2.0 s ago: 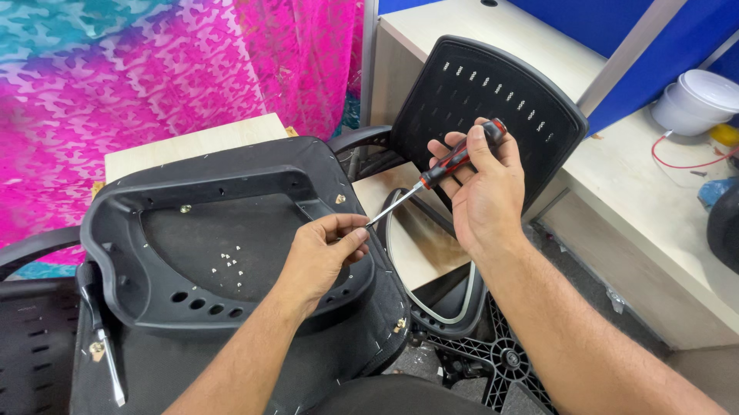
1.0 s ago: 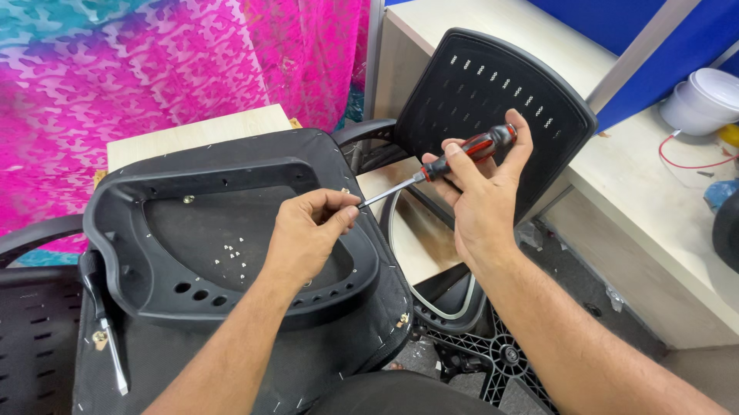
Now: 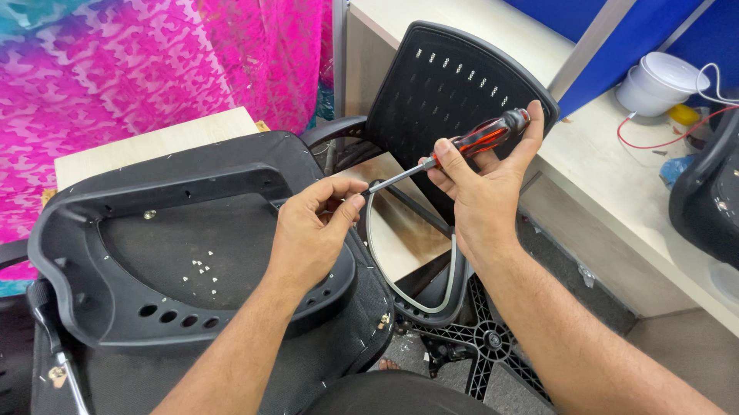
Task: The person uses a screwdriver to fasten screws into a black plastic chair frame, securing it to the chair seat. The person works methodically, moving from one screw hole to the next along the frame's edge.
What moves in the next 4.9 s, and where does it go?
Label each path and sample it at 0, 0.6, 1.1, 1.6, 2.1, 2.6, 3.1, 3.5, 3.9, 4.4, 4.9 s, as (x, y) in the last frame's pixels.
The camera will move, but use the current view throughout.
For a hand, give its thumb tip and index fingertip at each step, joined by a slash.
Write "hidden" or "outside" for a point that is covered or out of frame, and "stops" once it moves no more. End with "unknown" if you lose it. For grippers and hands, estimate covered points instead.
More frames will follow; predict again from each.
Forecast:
red and black screwdriver: (450, 152) (434, 134) (442, 140) (464, 146) (457, 148) (397, 148) (348, 173) (325, 179) (308, 172) (292, 156) (287, 182)
small black screw: (365, 193) (343, 177) (352, 179) (372, 181) (370, 186) (332, 211) (323, 228) (320, 231) (311, 231) (308, 216) (310, 236)
left hand: (360, 201)/(365, 188) (341, 187)/(342, 170) (347, 186)/(349, 172) (368, 186)/(369, 180) (367, 193)/(368, 182) (332, 216)/(331, 211) (321, 233)/(318, 225) (319, 237)/(315, 227) (311, 235)/(306, 227) (306, 224)/(302, 216) (308, 241)/(303, 232)
right hand: (444, 147)/(536, 107) (427, 128)/(519, 88) (436, 131)/(530, 96) (450, 138)/(548, 104) (434, 150)/(524, 119) (364, 172)/(398, 115) (327, 199)/(336, 151) (309, 195)/(314, 182) (301, 192)/(313, 119) (287, 161)/(288, 87) (283, 189)/(275, 123)

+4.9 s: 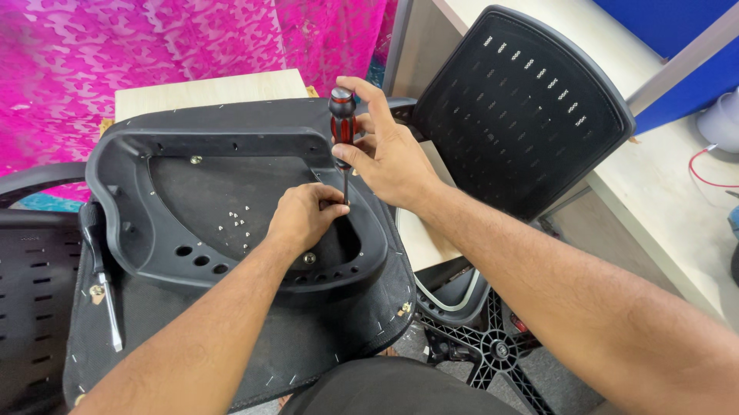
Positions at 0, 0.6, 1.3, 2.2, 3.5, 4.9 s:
red and black screwdriver: (343, 145) (343, 152) (335, 151) (352, 151) (337, 158) (325, 169)
left hand: (345, 210)/(340, 200) (340, 213)/(341, 212) (351, 213)/(349, 214) stops
right hand: (337, 152)/(343, 82) (337, 159)/(338, 84) (326, 160)/(321, 96) (335, 139)/(327, 97) (318, 138)/(299, 86) (313, 157)/(285, 109)

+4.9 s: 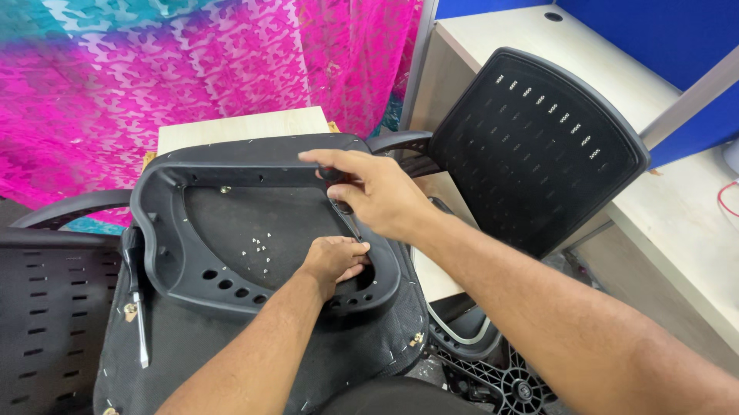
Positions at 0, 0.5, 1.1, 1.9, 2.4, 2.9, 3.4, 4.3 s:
red and black screwdriver: (342, 204) (354, 189) (352, 192) (456, 108) (491, 209) (483, 205) (451, 198) (519, 222)
left hand: (367, 246)/(367, 247) (368, 248)/(369, 248) (368, 247)/(367, 248) (363, 242)/(363, 241) (274, 232)/(265, 228) (310, 225)/(309, 224) (340, 234)/(346, 232) (325, 211)/(323, 204)
right hand: (331, 193)/(308, 152) (338, 184)/(331, 145) (344, 189)/(338, 143) (468, 88)/(518, 39) (509, 191)/(542, 156) (512, 187)/(539, 163) (488, 180)/(511, 164) (570, 212)/(591, 207)

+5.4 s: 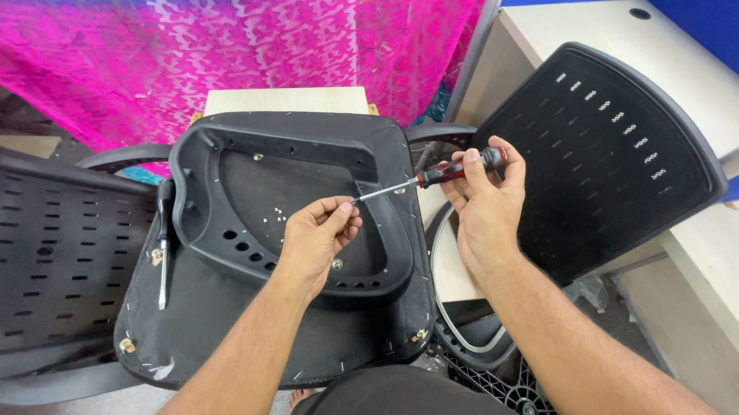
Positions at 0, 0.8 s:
red and black screwdriver: (434, 175) (390, 168)
small black screw: (352, 202) (311, 200)
left hand: (347, 204)/(355, 201) (305, 200)/(314, 196)
right hand: (472, 153)/(490, 140) (425, 147)/(449, 122)

